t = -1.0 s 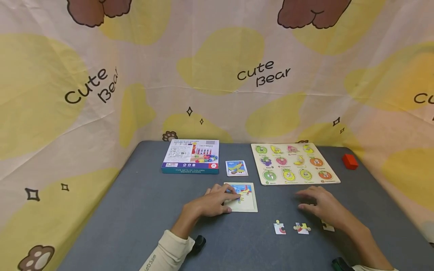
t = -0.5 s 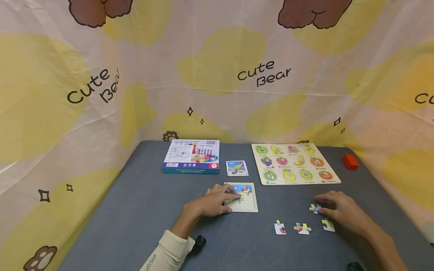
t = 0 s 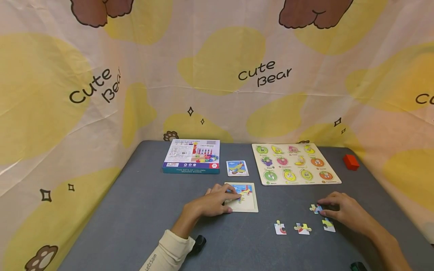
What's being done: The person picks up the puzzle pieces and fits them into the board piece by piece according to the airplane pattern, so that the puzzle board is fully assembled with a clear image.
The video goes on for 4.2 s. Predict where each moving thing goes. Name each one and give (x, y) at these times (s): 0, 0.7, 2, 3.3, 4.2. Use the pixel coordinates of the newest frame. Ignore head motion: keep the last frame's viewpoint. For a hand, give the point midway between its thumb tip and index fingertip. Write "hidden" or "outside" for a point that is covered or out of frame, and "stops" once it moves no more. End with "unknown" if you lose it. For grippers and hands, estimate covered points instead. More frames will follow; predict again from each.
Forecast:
blue and yellow jigsaw piece: (316, 209) (316, 207) (269, 197) (248, 196) (247, 195)
right hand: (317, 210) (317, 210) (270, 200) (248, 198) (246, 198)

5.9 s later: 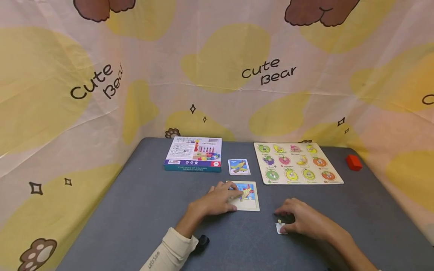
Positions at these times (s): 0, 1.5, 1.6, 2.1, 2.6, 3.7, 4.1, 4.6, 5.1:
white and red corner jigsaw piece: (281, 227) (268, 218) (264, 216) (245, 207) (234, 203) stops
left hand: (238, 202) (229, 203) (229, 203) (229, 203) (228, 202) (229, 199) (229, 200) stops
right hand: (274, 225) (268, 223) (264, 220) (246, 209) (235, 205) (232, 205) (232, 205) (234, 203) (259, 206)

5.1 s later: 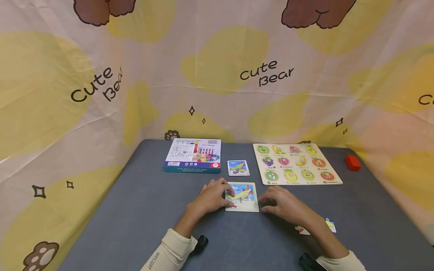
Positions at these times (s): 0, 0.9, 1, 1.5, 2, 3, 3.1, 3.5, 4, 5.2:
red, yellow and white edge jigsaw piece: (302, 230) (302, 228) (302, 228) (303, 229) (303, 227) (277, 215) (273, 212) (255, 207) (245, 203) (241, 203)
right hand: (258, 207) (300, 229) (301, 230) (303, 232) (304, 233) (277, 219) (273, 216) (257, 209) (245, 206) (239, 204)

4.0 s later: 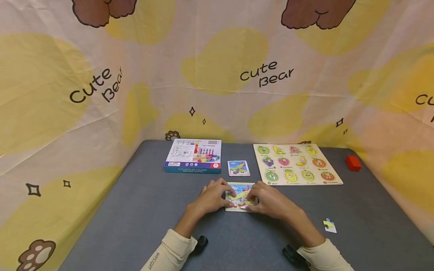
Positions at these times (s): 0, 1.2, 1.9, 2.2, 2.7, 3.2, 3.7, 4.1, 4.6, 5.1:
right hand: (246, 207) (239, 205) (242, 205) (243, 204) (262, 204) (295, 213) (319, 222) (329, 228) (331, 231) (331, 232)

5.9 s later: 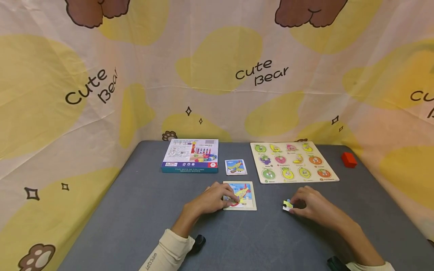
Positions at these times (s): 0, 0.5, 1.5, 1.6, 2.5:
yellow, blue and white corner jigsaw piece: (288, 205) (267, 201) (247, 202) stops
right hand: (288, 210) (267, 205) (248, 205) stops

